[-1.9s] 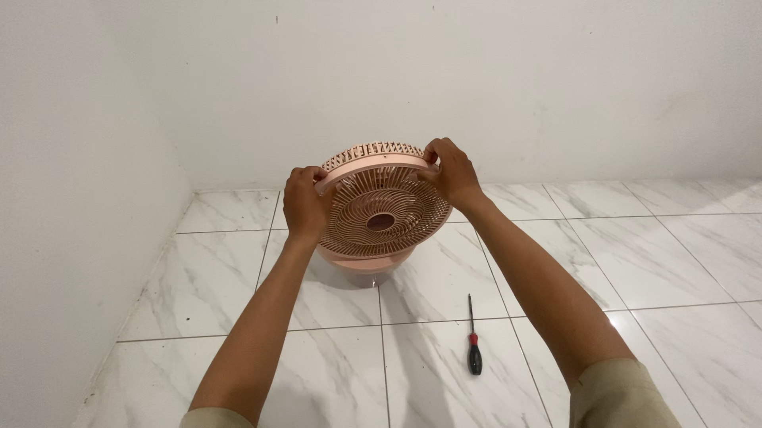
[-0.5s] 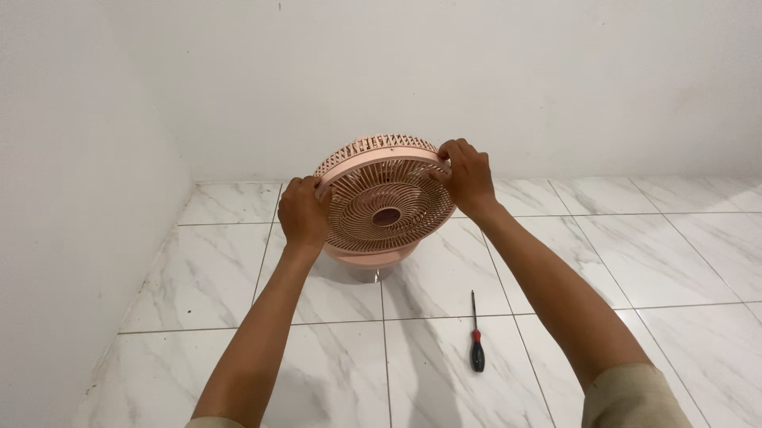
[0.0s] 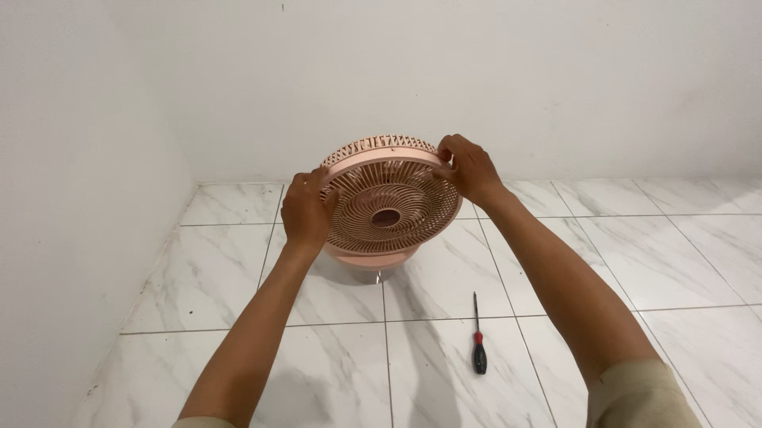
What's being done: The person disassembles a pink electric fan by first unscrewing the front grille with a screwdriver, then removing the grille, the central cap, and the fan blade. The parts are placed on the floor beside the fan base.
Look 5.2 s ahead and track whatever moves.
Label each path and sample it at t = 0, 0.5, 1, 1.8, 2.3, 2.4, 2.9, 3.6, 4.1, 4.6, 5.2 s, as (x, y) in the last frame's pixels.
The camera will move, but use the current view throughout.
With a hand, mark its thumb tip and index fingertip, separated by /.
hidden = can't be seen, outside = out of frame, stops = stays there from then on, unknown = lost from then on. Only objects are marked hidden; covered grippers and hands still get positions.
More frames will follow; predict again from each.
pink front fan grille: (385, 210) (385, 210) (388, 213) (397, 255) (400, 268) (403, 270) (416, 265) (416, 299) (420, 298) (459, 287) (525, 300)
left hand: (337, 192)/(325, 170) (350, 176)/(345, 157) (345, 181)/(340, 166) (322, 242)/(321, 233) (318, 245)/(324, 252) (323, 246)/(328, 252) (305, 257)/(327, 250) (326, 273)/(327, 255) (331, 275)/(342, 269) (376, 295)/(365, 272) (451, 312)/(445, 286)
right hand: (427, 175)/(445, 160) (430, 176)/(440, 164) (427, 176)/(438, 161) (448, 176)/(453, 171) (499, 228)/(481, 236) (502, 235)/(485, 243) (546, 233)/(512, 238) (505, 261)/(486, 258) (514, 262)/(493, 258) (556, 273)/(533, 267) (608, 305)/(597, 307)

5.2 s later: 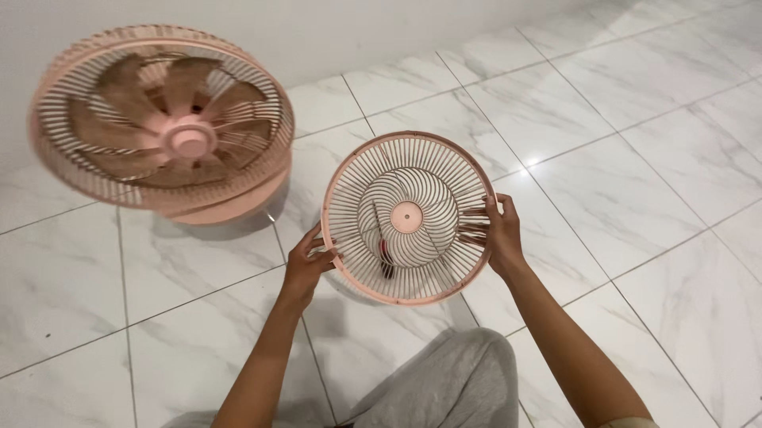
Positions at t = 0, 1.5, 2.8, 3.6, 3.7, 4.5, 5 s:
pink front fan grille: (407, 218) (433, 231) (442, 239) stops
left hand: (336, 251)/(325, 222) (383, 246)/(379, 228) (350, 245)/(328, 206) (253, 238)/(238, 205) (236, 231)/(218, 202) (59, 138)/(46, 114) (33, 134)/(52, 113)
right hand: (491, 197)/(483, 201) (487, 226)/(489, 223) (440, 219)/(451, 191) (353, 212)/(351, 166) (343, 207)/(340, 160) (266, 98)/(272, 52) (251, 66)/(243, 47)

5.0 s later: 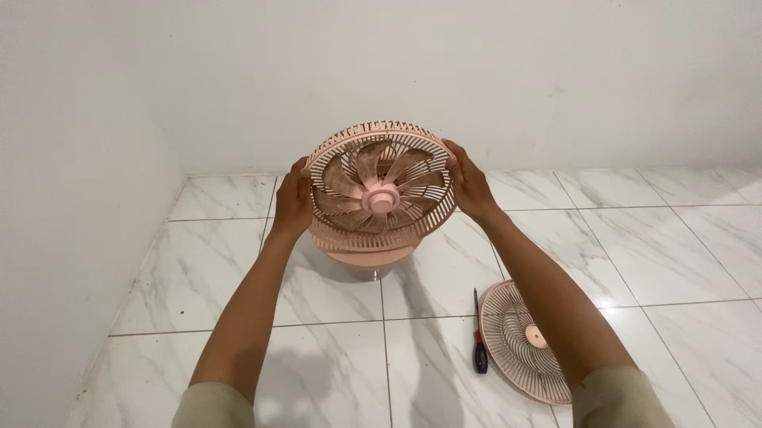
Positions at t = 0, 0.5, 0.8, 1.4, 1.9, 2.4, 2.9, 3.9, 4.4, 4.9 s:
left hand: (305, 168)/(311, 157) (307, 171)/(311, 161) (341, 169)/(312, 134) (367, 173)/(341, 139) (352, 175)/(339, 137) (351, 175)/(338, 138) (348, 177)/(337, 140) (359, 176)/(336, 139) (352, 185)/(337, 140) (363, 183)/(338, 142)
right hand: (450, 156)/(442, 142) (450, 160)/(447, 146) (430, 182)/(450, 162) (373, 216)/(394, 196) (373, 213)/(395, 198) (374, 213)/(390, 202) (373, 214)/(391, 198) (395, 200)/(398, 212) (380, 222)/(375, 208) (382, 217)/(391, 197)

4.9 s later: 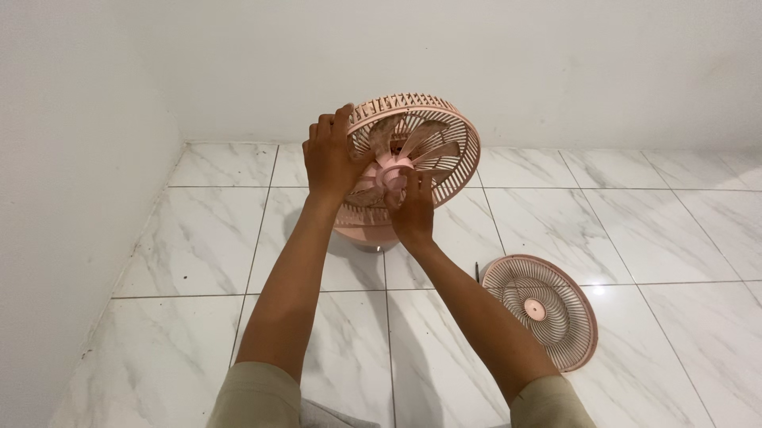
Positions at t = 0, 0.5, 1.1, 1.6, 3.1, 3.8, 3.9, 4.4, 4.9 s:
left hand: (375, 153)/(351, 108) (366, 147)/(350, 107) stops
right hand: (392, 190)/(402, 169) (389, 186)/(407, 174) (388, 183)/(413, 182) (388, 187)/(388, 175) (388, 184)/(407, 172) (381, 199)/(376, 181) (382, 198)/(377, 187) (394, 189)/(397, 176) (391, 192)/(408, 180)

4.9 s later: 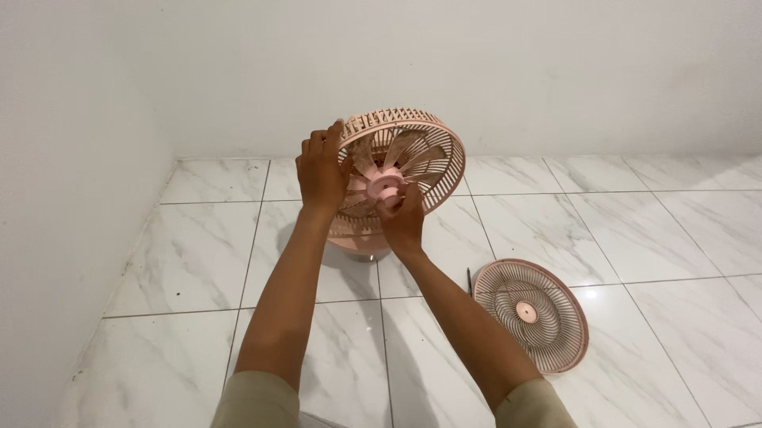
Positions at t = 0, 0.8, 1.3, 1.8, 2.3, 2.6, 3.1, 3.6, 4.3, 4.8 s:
small pink central cap: (389, 194) (393, 212) (406, 225) (426, 237) (453, 251) (465, 255) (481, 264) (507, 286) (514, 321) (512, 319)
left hand: (350, 160)/(340, 121) (353, 168)/(330, 118) (391, 234)/(385, 210) (412, 239)/(413, 225) (445, 249)/(439, 237) (453, 253)/(454, 244) (471, 267)/(463, 249) (501, 291)/(495, 285) (510, 331)/(507, 321) (505, 329)/(502, 311)
right hand: (380, 202)/(397, 189) (401, 211)/(398, 203) (415, 226)/(414, 221) (435, 244)/(434, 231) (466, 252)/(465, 232) (478, 260)/(474, 246) (493, 270)/(495, 255) (520, 295)/(516, 290) (521, 331)/(520, 324) (517, 336)/(524, 322)

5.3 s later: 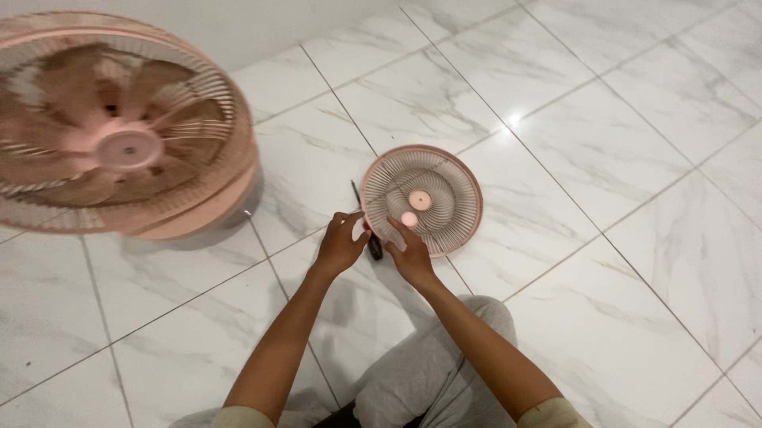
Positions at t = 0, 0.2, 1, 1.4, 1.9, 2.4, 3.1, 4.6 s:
translucent pink fan blade: (123, 145) (123, 145) (123, 145) (123, 145) (123, 145) (135, 133) (151, 133) (163, 136)
left hand: (367, 235)/(361, 214) (335, 238)/(328, 217) (201, 265)/(190, 234) (158, 257)/(135, 223) (27, 216)/outside outside outside outside
right hand: (384, 244)/(390, 218) (365, 244)/(369, 211) (243, 249)/(250, 197) (214, 221)/(218, 158) (137, 204)/(107, 131) (152, 178)/(71, 146) (126, 180)/(99, 133) (99, 156)/(162, 127)

